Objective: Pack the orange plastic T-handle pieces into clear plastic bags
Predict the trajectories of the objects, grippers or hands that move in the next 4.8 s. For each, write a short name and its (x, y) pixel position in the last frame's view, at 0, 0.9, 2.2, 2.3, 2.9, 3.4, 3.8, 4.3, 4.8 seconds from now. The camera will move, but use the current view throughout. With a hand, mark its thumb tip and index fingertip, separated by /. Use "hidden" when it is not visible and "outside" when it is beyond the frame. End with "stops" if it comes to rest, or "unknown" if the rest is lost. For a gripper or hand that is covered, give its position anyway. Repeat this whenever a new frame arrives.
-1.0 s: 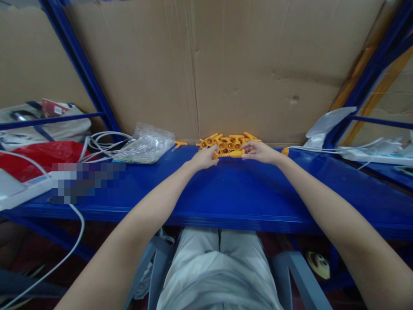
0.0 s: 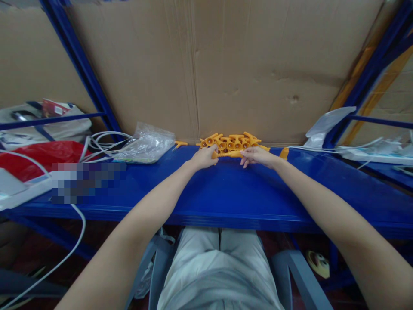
right hand: (237, 152)/(241, 159) (238, 157)/(239, 151) (239, 157)/(239, 153) (239, 155)/(238, 154) (238, 149)/(242, 158) (238, 154)/(237, 153) (238, 155)/(238, 152) (238, 154)/(237, 154) (238, 156)/(238, 151)

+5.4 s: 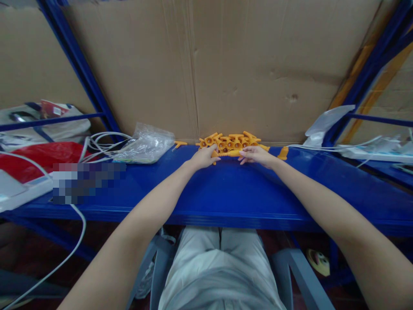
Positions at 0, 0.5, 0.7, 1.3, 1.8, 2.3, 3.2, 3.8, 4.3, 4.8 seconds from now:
orange T-handle corkscrew: (219, 154) (219, 152) (222, 148) (231, 129) (222, 133) stops
orange plastic cone sleeve: (235, 153) (236, 150) (240, 144) (242, 131) (228, 140) hidden hidden hidden hidden hidden
orange T-handle corkscrew: (180, 144) (180, 144) (180, 144) (180, 144) (180, 144) (180, 144) (190, 153) (198, 155) (199, 154) (203, 157)
orange plastic cone sleeve: (283, 153) (283, 153) (283, 153) (283, 153) (283, 153) (283, 153) (283, 154) (261, 161) (240, 159) (238, 158)
left hand: (217, 159)/(217, 152) (218, 157)/(218, 148) (217, 154)/(217, 145) (187, 150)/(181, 144) (188, 153)/(183, 149) (185, 153)/(180, 151) (206, 154)/(208, 156) (215, 158)/(222, 158) (201, 156)/(202, 153) (198, 162)/(202, 157)
right hand: (237, 152)/(237, 154) (238, 149)/(238, 149) (243, 142)/(245, 139) (239, 134)/(239, 127) (226, 143)/(225, 138) (234, 144)/(230, 132) (279, 154)/(279, 151) (261, 164)/(256, 163) (237, 167)/(235, 161) (237, 163)/(239, 162)

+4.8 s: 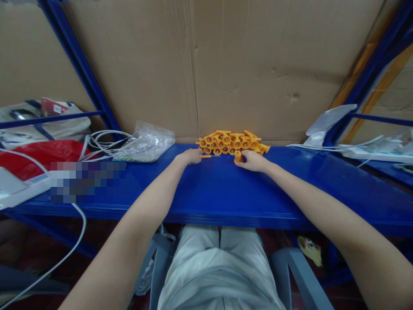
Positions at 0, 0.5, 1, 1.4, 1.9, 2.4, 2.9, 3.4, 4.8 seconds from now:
orange T-handle corkscrew: (203, 156) (213, 157) (213, 155) (215, 153) stops
left hand: (198, 161)/(202, 156) (209, 160)/(211, 158) (211, 159)/(213, 156) (215, 158)/(216, 154) stops
right hand: (237, 162)/(239, 161) (245, 159)/(240, 153) (247, 157)/(244, 152) (236, 157)/(235, 151) (238, 158)/(235, 151) (237, 153)/(238, 157) (237, 151)/(241, 155) (235, 152)/(236, 147) (237, 157)/(238, 152)

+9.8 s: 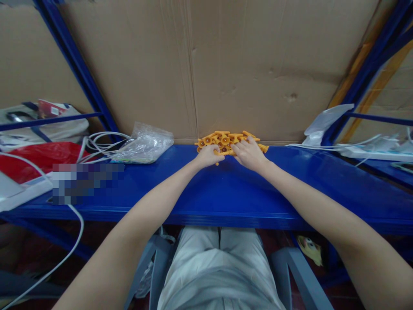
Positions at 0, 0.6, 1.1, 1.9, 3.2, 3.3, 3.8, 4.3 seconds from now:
orange T-handle corkscrew: (220, 154) (219, 154) (220, 152) (246, 121) (253, 135) stops
orange plastic cone sleeve: (233, 152) (234, 153) (235, 153) (256, 134) (261, 145) (261, 145) (262, 146) (264, 142)
clear plastic bag with printed header: hidden hidden hidden hidden hidden (147, 142) (146, 141) (170, 114)
left hand: (221, 157)/(218, 156) (221, 157)/(218, 156) (221, 156)/(219, 154) (192, 143)/(183, 131) (172, 154)/(163, 155) (170, 155)/(164, 157) (157, 155)/(155, 151) (172, 134)/(175, 125)
right hand: (234, 153)/(232, 149) (231, 157)/(229, 153) (230, 157)/(230, 155) (253, 139)/(255, 130) (260, 150)/(261, 141) (259, 150)/(261, 141) (260, 150)/(261, 141) (262, 144)/(264, 141)

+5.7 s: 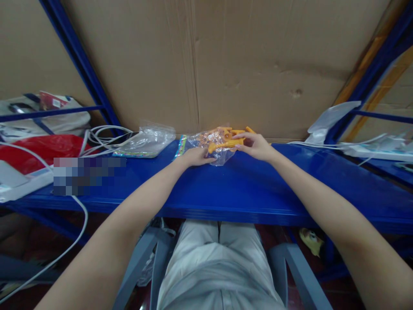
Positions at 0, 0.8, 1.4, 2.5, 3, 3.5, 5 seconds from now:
orange T-handle corkscrew: (214, 147) (224, 157) (217, 160) (204, 160) (205, 155) (199, 157) (190, 159)
orange plastic cone sleeve: (235, 143) (244, 150) (237, 152) (222, 157) (222, 152) (217, 154) (208, 155)
clear plastic bag with printed header: (204, 149) (185, 151) (184, 148) (201, 157) (202, 156) (197, 158) (199, 159)
left hand: (215, 160)/(208, 157) (216, 155)/(207, 162) (217, 156)/(211, 161) (195, 157)/(182, 159) (197, 155)/(183, 157) (190, 158)/(179, 156) (201, 152)/(201, 152)
right hand: (233, 145)/(231, 140) (240, 154)/(235, 149) (232, 159)/(232, 153) (224, 164)/(225, 163) (221, 158)/(218, 155) (217, 159)/(216, 156) (209, 161)/(206, 159)

